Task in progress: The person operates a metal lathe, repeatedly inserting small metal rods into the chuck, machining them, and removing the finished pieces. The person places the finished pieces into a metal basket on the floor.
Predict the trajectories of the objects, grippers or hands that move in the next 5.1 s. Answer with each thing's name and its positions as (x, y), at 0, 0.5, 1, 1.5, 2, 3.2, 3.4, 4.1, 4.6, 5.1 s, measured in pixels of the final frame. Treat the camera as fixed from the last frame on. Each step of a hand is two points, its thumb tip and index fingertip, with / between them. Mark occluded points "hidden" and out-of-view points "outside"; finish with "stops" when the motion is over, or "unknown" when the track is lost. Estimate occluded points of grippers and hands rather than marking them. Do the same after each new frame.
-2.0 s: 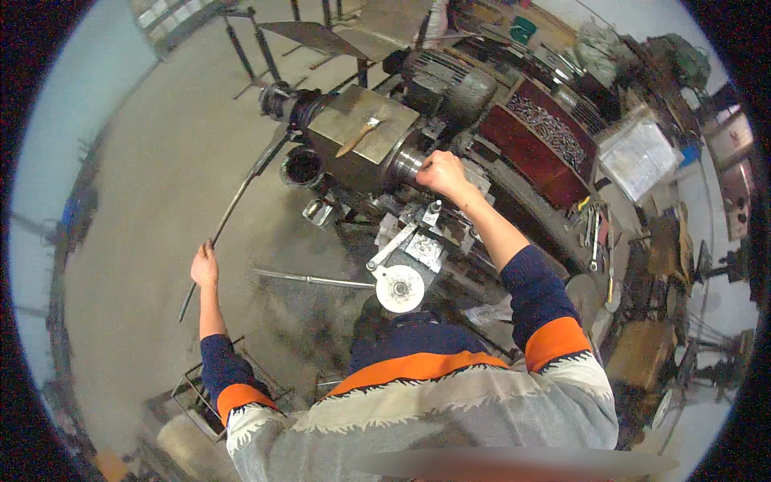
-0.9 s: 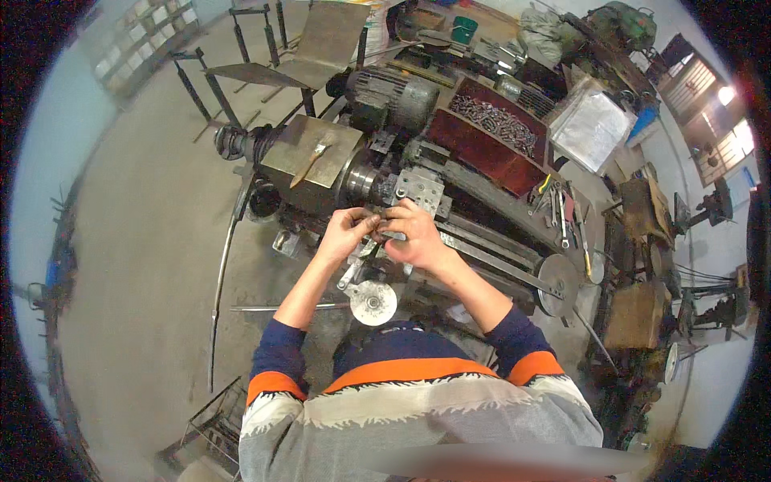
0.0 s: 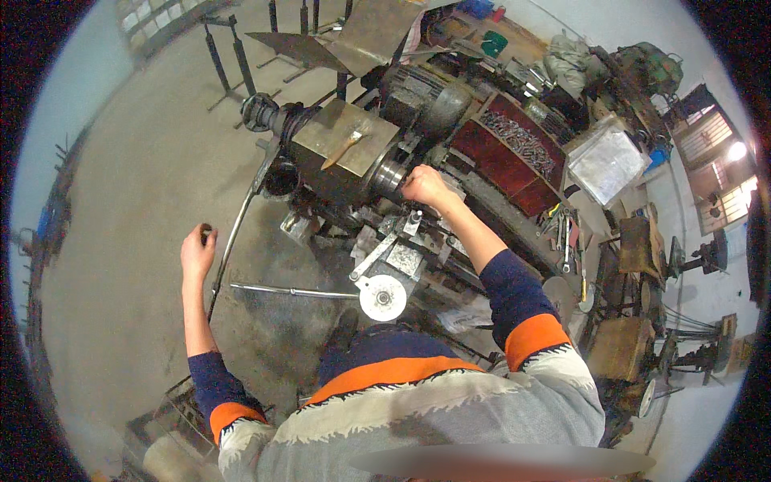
long bent metal clamping lever: (235, 229) (230, 237) (198, 197) (206, 201) stops
steel cross-slide lever with small pale disc: (296, 292) (296, 292) (296, 292) (296, 292) (296, 292) (299, 282) (300, 283) (324, 244) (329, 248) (319, 238)
steel carriage lever with large grey disc: (579, 356) (579, 356) (579, 356) (579, 356) (584, 361) (545, 369) (548, 366) (548, 370) (562, 365) (581, 355)
left hand: (214, 231)/(208, 228) (225, 262)/(222, 260) (178, 220)/(180, 215) (292, 230)/(290, 225) (250, 249)/(245, 243) (235, 262)/(238, 263) (238, 263)/(241, 264) (290, 218)/(292, 220) (296, 217)/(296, 221) (284, 215)/(286, 218)
right hand: (409, 190)/(411, 186) (405, 193)/(406, 188) (416, 198)/(416, 193) (496, 269)/(496, 257) (564, 344)/(573, 336) (538, 370)/(543, 372) (541, 367)/(546, 372) (541, 373)/(545, 376) (556, 363)/(560, 362) (564, 353)/(579, 346)

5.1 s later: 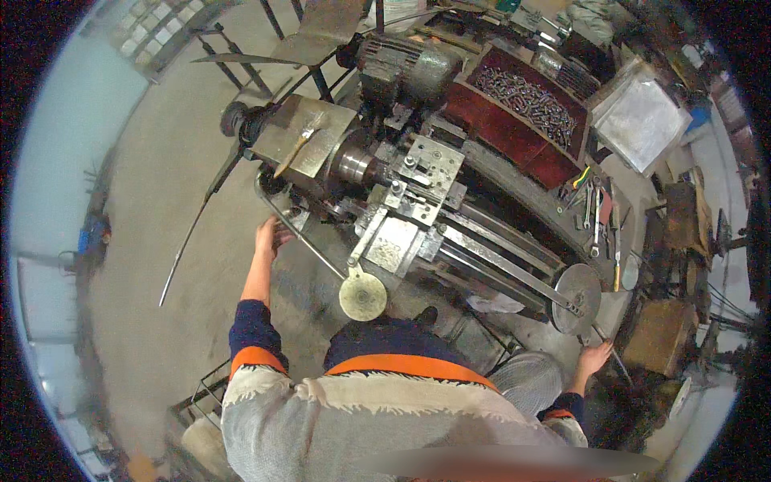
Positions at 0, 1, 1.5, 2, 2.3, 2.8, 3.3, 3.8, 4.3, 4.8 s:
long bent metal clamping lever: (196, 219) (196, 219) (204, 230) (220, 253) stops
small metal rod: (376, 171) (376, 171) (377, 187) (379, 206) (434, 267) (467, 281) hidden hidden hidden hidden
left hand: (276, 217)/(282, 218) (294, 230)/(291, 224) (202, 247)/(195, 252) (256, 264)/(252, 257) (417, 272)/(433, 251) (450, 278)/(458, 267) (373, 265)/(374, 254) (410, 271)/(412, 264) (455, 287)/(454, 277) (434, 289)/(438, 279)
right hand: (592, 345)/(609, 339) (513, 260)/(518, 241) (382, 191)/(384, 182) (394, 236)/(380, 217) (443, 308)/(431, 278) (483, 307)/(473, 293) (491, 208)/(491, 182) (480, 375)/(487, 369) (473, 411)/(477, 413) (488, 404)/(492, 406)

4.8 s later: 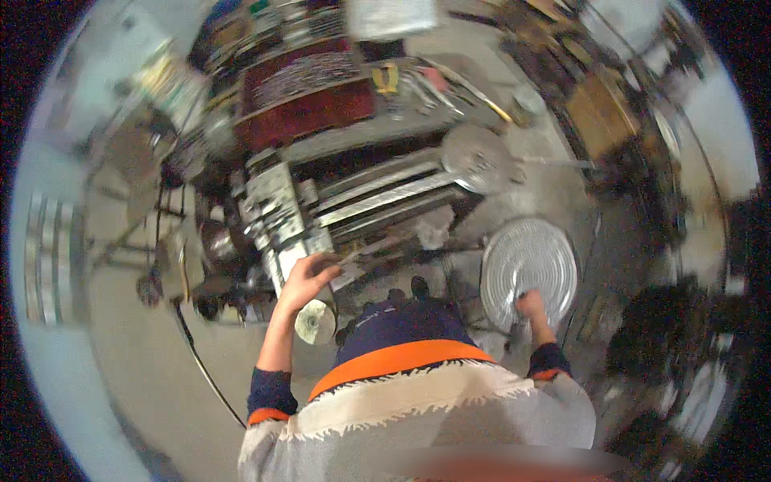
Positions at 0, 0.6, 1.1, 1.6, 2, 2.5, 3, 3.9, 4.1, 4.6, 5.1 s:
long bent metal clamping lever: (200, 364) (200, 364) (200, 364) (204, 387) (213, 381) (188, 380) stops
steel carriage lever with large grey disc: (557, 163) (557, 163) (557, 163) (557, 163) (557, 163) (557, 163) (557, 163) (555, 187) (546, 207) (536, 216) (543, 196)
small metal rod: hidden (331, 269) (278, 292) (252, 226) (256, 228) (251, 230) (243, 238) stops
left hand: (336, 269)/(337, 260) (335, 271)/(334, 268) (274, 300)/(271, 293) (221, 397)/(212, 396) (234, 393)/(232, 393) (198, 398)/(195, 394) (258, 325)/(254, 323) (230, 319)/(235, 323) stops
right hand: (519, 302)/(523, 300) (356, 289)/(335, 279) (302, 283)/(287, 287) (265, 230)/(260, 227) (265, 229)/(261, 226) (265, 234)/(258, 228) (365, 228)/(352, 218) (544, 187)/(549, 183) (536, 206)/(543, 203) (530, 212)/(538, 212) (537, 197)/(547, 195)

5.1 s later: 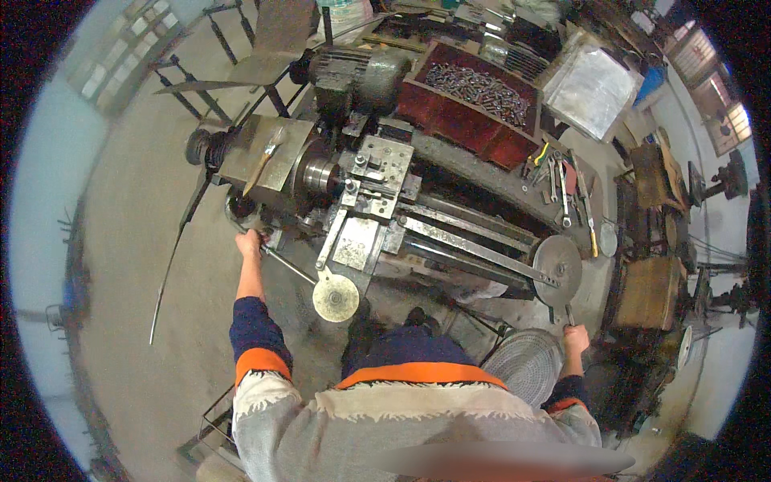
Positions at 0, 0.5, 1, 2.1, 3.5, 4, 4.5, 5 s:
long bent metal clamping lever: (176, 247) (176, 247) (176, 247) (176, 247) (203, 276) (187, 276) (187, 276) (202, 275)
steel cross-slide lever with small pale disc: (275, 254) (264, 299) (266, 297) (263, 307) stops
steel carriage lever with large grey disc: (573, 333) (565, 339) (566, 337) (599, 331) (599, 331) (599, 331) hidden hidden
small metal rod: (337, 181) (337, 181) (337, 181) (337, 181) hidden (326, 217) (349, 173) (350, 171)
left hand: (254, 230)/(255, 231) (237, 293)/(239, 291) (235, 290)/(238, 289) (269, 240)/(262, 238) (208, 290)/(203, 297) (308, 214)/(322, 217) (236, 221)/(240, 225) (210, 291)/(205, 293)
right hand: (567, 328)/(574, 332) (561, 333)/(565, 336) (560, 331)/(564, 335) (513, 360)/(521, 357) (341, 179)/(341, 173) (333, 244)/(313, 228) (352, 189)/(349, 181) (345, 177)/(348, 171)

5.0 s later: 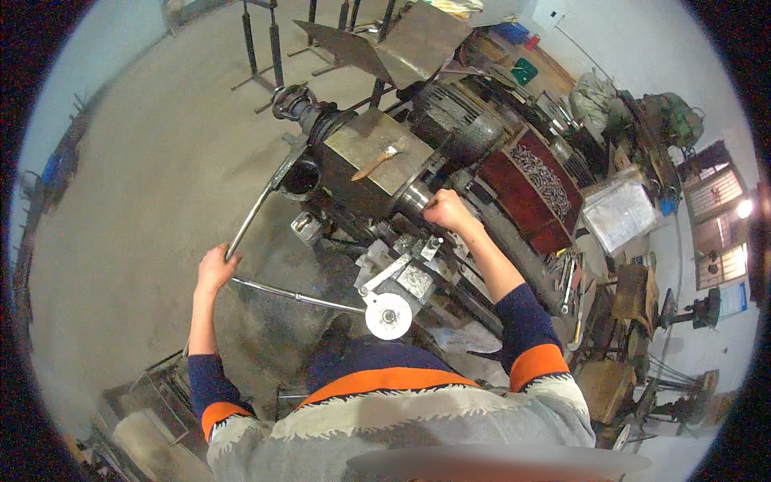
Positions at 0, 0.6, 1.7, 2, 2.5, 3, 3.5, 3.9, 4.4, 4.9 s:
long bent metal clamping lever: (239, 237) (216, 174) (222, 192) stops
steel cross-slide lever with small pale disc: (298, 296) (298, 296) (292, 298) (301, 296) (300, 287) (317, 284) (339, 254) (334, 259) (342, 250) (342, 250)
steel carriage lever with large grey disc: hidden hidden (553, 396) (539, 409) (530, 406) (542, 404) (530, 409) (551, 401) (563, 396) (568, 401)
left hand: (236, 257)/(227, 256) (204, 185)/(205, 178) (220, 267)/(218, 273) (237, 271)/(239, 271) (239, 254)/(236, 252) (263, 252)/(265, 253) (300, 211)/(299, 212) (297, 217)/(292, 220) (288, 216)/(286, 220) (308, 228)/(301, 225)
right hand: (428, 212)/(430, 207) (437, 222)/(436, 215) (542, 393)/(546, 392) (531, 406)/(534, 409) (522, 404)/(527, 407) (538, 399)/(541, 403) (522, 405)/(524, 409) (540, 397)/(546, 400) (540, 397)/(555, 392) (487, 428)/(489, 431)

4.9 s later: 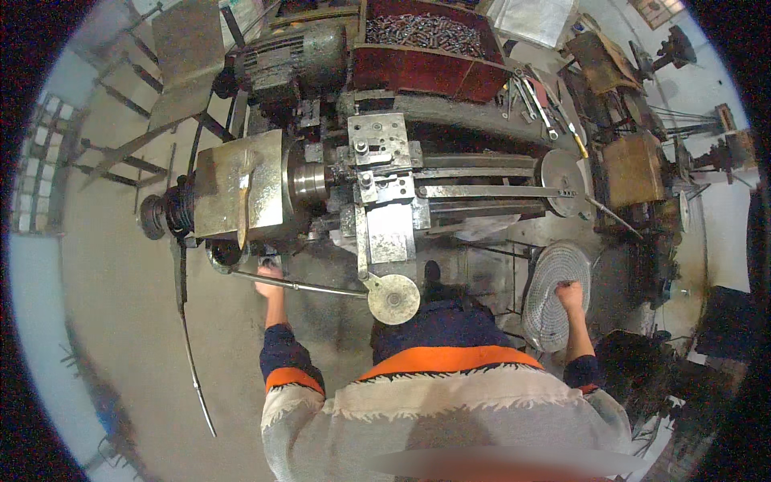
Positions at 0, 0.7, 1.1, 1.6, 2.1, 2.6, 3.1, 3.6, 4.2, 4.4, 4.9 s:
long bent metal clamping lever: (186, 331) (186, 331) (220, 350) (249, 366) stops
small metal rod: (334, 178) (334, 178) (360, 194) (399, 217) (479, 219) (477, 218) hidden hidden hidden hidden hidden
left hand: (273, 264)/(266, 267) (204, 298)/(199, 293) (231, 358)/(227, 368) (299, 301)/(287, 285) (474, 229)/(479, 212) (471, 227)/(471, 208) (400, 238)/(396, 229) (414, 237)/(411, 231) (457, 228)/(452, 222) (456, 229)/(452, 223) (461, 247)/(447, 242)
right hand: (560, 287)/(564, 286) (372, 180)/(361, 165) (333, 198)/(330, 183) (438, 243)/(410, 230) (499, 255)/(480, 234) (501, 253)/(480, 230) (458, 122)/(449, 99) (510, 285)/(510, 275) (541, 324)/(543, 328) (540, 319)/(544, 323) (469, 276)/(462, 257)

